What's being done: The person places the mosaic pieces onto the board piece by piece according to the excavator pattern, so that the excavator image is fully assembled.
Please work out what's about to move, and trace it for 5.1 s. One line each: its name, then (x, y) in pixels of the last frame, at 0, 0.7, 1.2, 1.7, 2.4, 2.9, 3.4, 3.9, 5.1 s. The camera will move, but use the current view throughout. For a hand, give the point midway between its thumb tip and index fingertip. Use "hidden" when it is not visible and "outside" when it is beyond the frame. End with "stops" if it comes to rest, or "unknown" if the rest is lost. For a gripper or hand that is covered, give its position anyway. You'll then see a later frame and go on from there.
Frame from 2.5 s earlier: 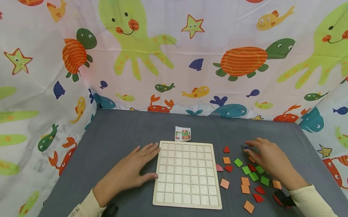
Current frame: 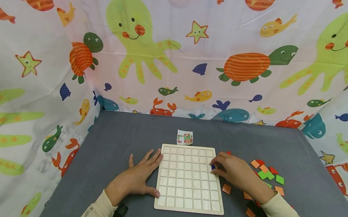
orange square tile: (227, 189) (227, 189) (226, 189) (226, 189) (219, 178) (213, 176) stops
right hand: (212, 168) (217, 167) (224, 182) (223, 191) (218, 179) (213, 177) (212, 177) (212, 177) (239, 169)

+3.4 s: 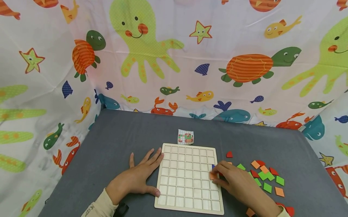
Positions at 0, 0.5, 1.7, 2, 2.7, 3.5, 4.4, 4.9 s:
green square tile: (241, 167) (241, 167) (241, 168) (241, 167) (240, 167) (211, 167) (205, 167) (205, 167)
right hand: (213, 177) (213, 177) (240, 169) (239, 171) (240, 169) (212, 167) (206, 167) (205, 168)

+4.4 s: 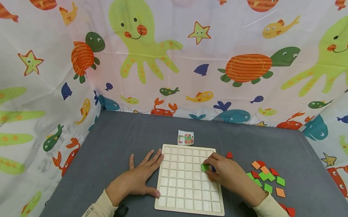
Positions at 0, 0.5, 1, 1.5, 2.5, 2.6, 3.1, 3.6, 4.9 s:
green square tile: (263, 176) (263, 176) (263, 176) (263, 176) (264, 177) (264, 177) (262, 176) (261, 175) (209, 175)
right hand: (206, 168) (205, 168) (219, 164) (249, 169) (262, 178) (261, 178) (259, 176) (258, 175) (208, 176)

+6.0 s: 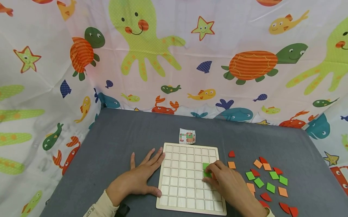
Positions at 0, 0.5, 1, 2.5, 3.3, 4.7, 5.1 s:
green square tile: (250, 175) (250, 175) hidden (249, 175) (241, 168) (198, 173) (199, 174)
right hand: (206, 177) (207, 177) (228, 169) (247, 175) (240, 168) (199, 174) (199, 175)

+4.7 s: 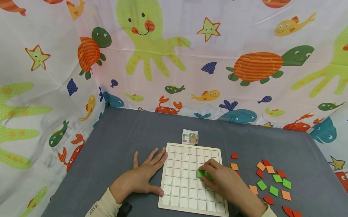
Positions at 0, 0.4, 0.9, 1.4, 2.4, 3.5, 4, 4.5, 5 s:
green square tile: (262, 185) (262, 185) (262, 185) (262, 185) (262, 184) (206, 172) (195, 174) stops
right hand: (201, 175) (202, 176) (212, 171) (246, 171) (261, 185) (206, 172) (195, 175) (194, 176) (213, 173)

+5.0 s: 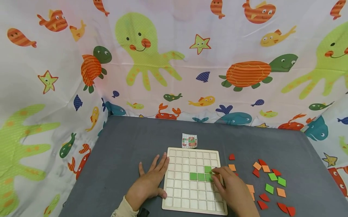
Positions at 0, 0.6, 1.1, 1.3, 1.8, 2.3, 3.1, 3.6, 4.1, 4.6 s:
green square tile: (269, 189) (269, 189) (270, 188) (269, 188) (266, 187) (263, 185) (217, 172) (196, 168) (192, 167) (192, 168)
right hand: (212, 174) (261, 183) (270, 191) (269, 190) (265, 189) (261, 186) (216, 171) (196, 167) (192, 167) (192, 167)

